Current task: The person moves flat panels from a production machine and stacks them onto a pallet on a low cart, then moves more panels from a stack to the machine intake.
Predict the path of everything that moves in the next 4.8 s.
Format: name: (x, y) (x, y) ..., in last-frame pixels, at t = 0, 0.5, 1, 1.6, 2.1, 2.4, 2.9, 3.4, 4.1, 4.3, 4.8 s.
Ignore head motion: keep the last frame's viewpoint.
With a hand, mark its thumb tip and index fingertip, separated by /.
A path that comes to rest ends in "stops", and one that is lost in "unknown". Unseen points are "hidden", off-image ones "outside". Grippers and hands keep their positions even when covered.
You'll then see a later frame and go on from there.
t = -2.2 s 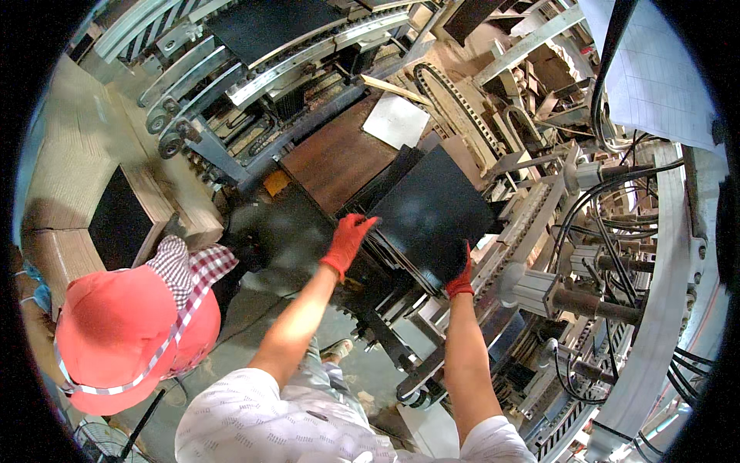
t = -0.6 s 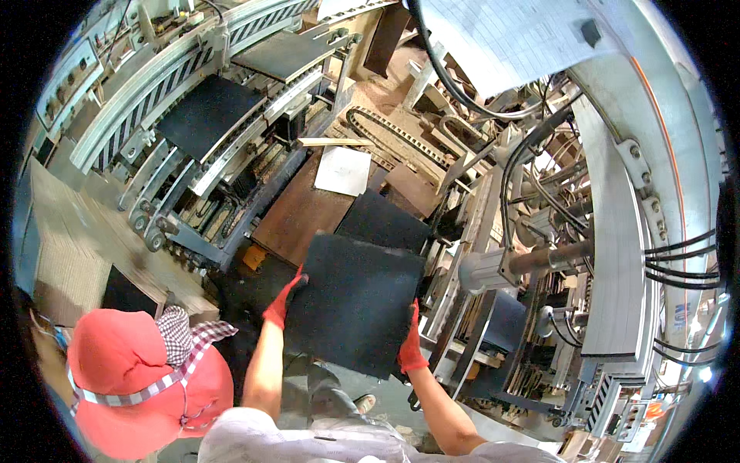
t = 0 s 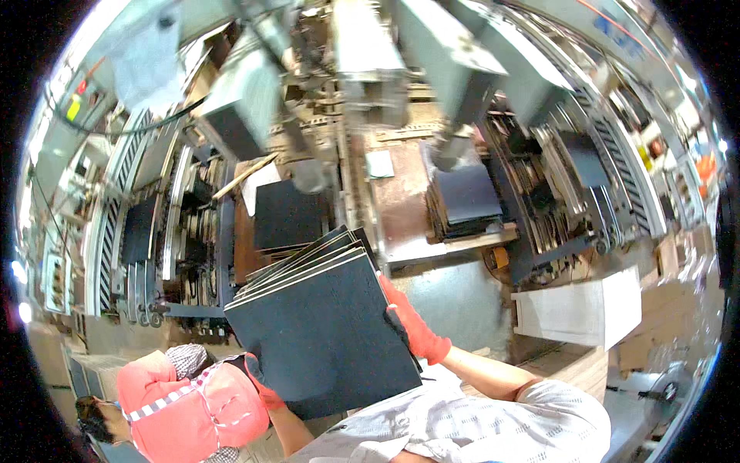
stack of black square panels: (324, 333) (537, 323) (537, 241) (499, 198) (485, 188) stops
left hand: (247, 355)/(260, 339) (449, 299)/(458, 291) (485, 240)/(483, 232) (496, 249)/(487, 231) (487, 246)/(475, 230) (458, 262)/(447, 268) (474, 350)/(467, 355) (472, 394)/(465, 393) (415, 408)/(413, 407) (369, 393)/(369, 394) (314, 319)/(307, 318)
right hand: (380, 316)/(380, 276) (545, 315)/(549, 291) (569, 227)/(551, 231) (490, 164)/(480, 170) (469, 166)/(465, 171) (481, 155)/(481, 150) (497, 228)/(498, 215) (425, 287)/(420, 268) (382, 262)/(379, 239) (389, 257)/(392, 229) (346, 259)/(351, 238)

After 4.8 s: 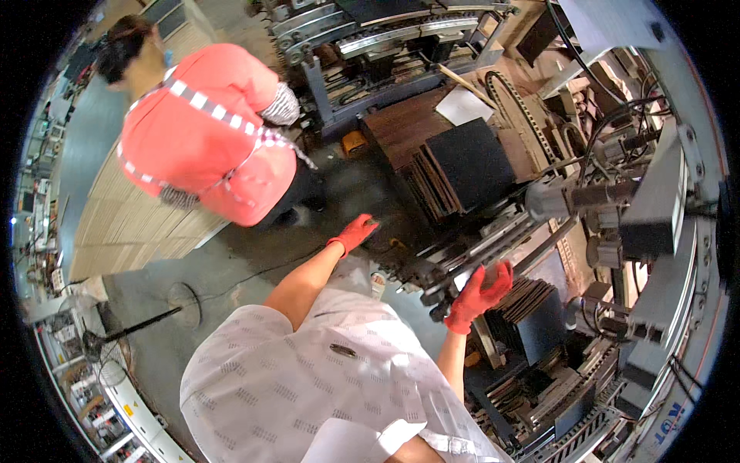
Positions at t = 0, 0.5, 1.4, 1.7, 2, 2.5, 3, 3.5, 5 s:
stack of black square panels: (471, 163) (460, 162) (447, 174) (445, 171) (446, 171) (417, 160) (380, 219) outside (584, 355)
left hand: (376, 226)/(372, 216) (444, 141)/(429, 134) (413, 163)/(429, 155) (418, 162)/(414, 162) (423, 147)/(423, 155) (383, 155)/(391, 164) (264, 168)/(287, 170) (416, 355)/(422, 357) (508, 366)/(524, 355)
right hand: (482, 267)/(502, 264) (493, 199)/(485, 195) (467, 232)/(456, 224) (469, 233)/(462, 224) (472, 238)/(464, 229) (435, 231)/(429, 224) (402, 280)/(437, 254) outside/(454, 440) (577, 322)/(571, 313)

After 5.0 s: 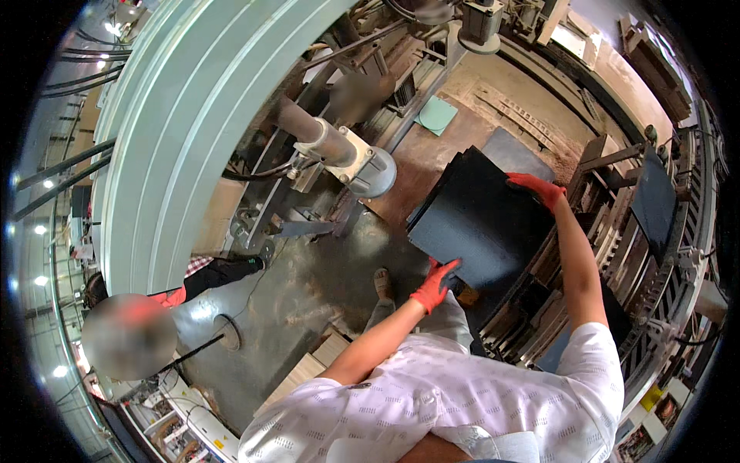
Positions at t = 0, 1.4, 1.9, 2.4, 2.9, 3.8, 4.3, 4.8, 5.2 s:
stack of black square panels: (300, 118) (300, 118) (300, 118) (300, 118) (300, 118) (331, 122) (313, 130) (301, 141) (301, 150)
left hand: (444, 282)/(457, 260) (333, 337)/(339, 333) (340, 345)/(346, 344) (256, 287)/(258, 286) (255, 218)/(260, 219) (315, 118)/(320, 107) (301, 125)/(311, 125) (293, 120)/(303, 124) (297, 116)/(308, 118)
right hand: (519, 186)/(511, 179) (254, 240)/(240, 228) (276, 159)/(286, 149) (271, 185)/(281, 181) (255, 177)/(257, 168) (362, 144)/(365, 146) (331, 163)/(335, 163) (331, 163)/(333, 159) (332, 186)/(333, 181)

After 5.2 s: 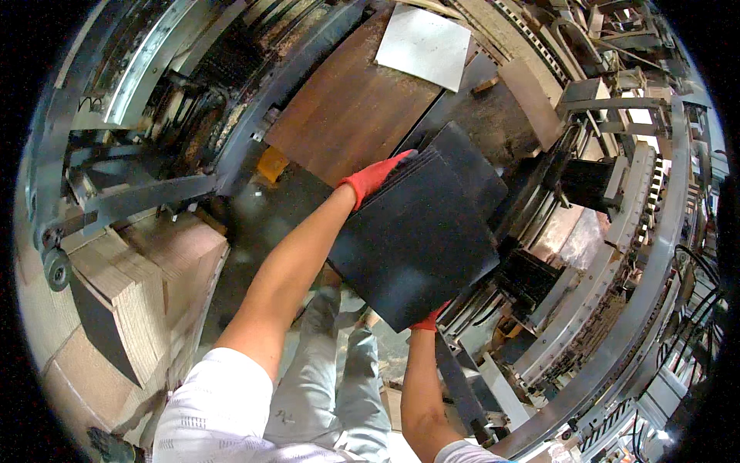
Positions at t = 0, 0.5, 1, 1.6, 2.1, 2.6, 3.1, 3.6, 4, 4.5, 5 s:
stack of black square panels: (413, 240) (324, 362) outside outside outside outside (527, 462) (595, 404) (623, 348) (617, 337) hidden
left hand: (405, 160)/(415, 163) (251, 299)/(258, 280) (240, 455)/(221, 419) outside/(264, 462) outside outside outside/(514, 453) (574, 415)/(578, 400) (601, 387)/(584, 366) (580, 360)/(567, 342) (439, 405)/(431, 400)
right hand: (447, 288)/(433, 270) (418, 360)/(398, 347) (430, 439)/(441, 407) outside/(394, 452) outside outside (553, 439)/(559, 420) (627, 369)/(614, 367) (641, 307)/(641, 288) (647, 317)/(654, 304) (567, 418)/(576, 415)

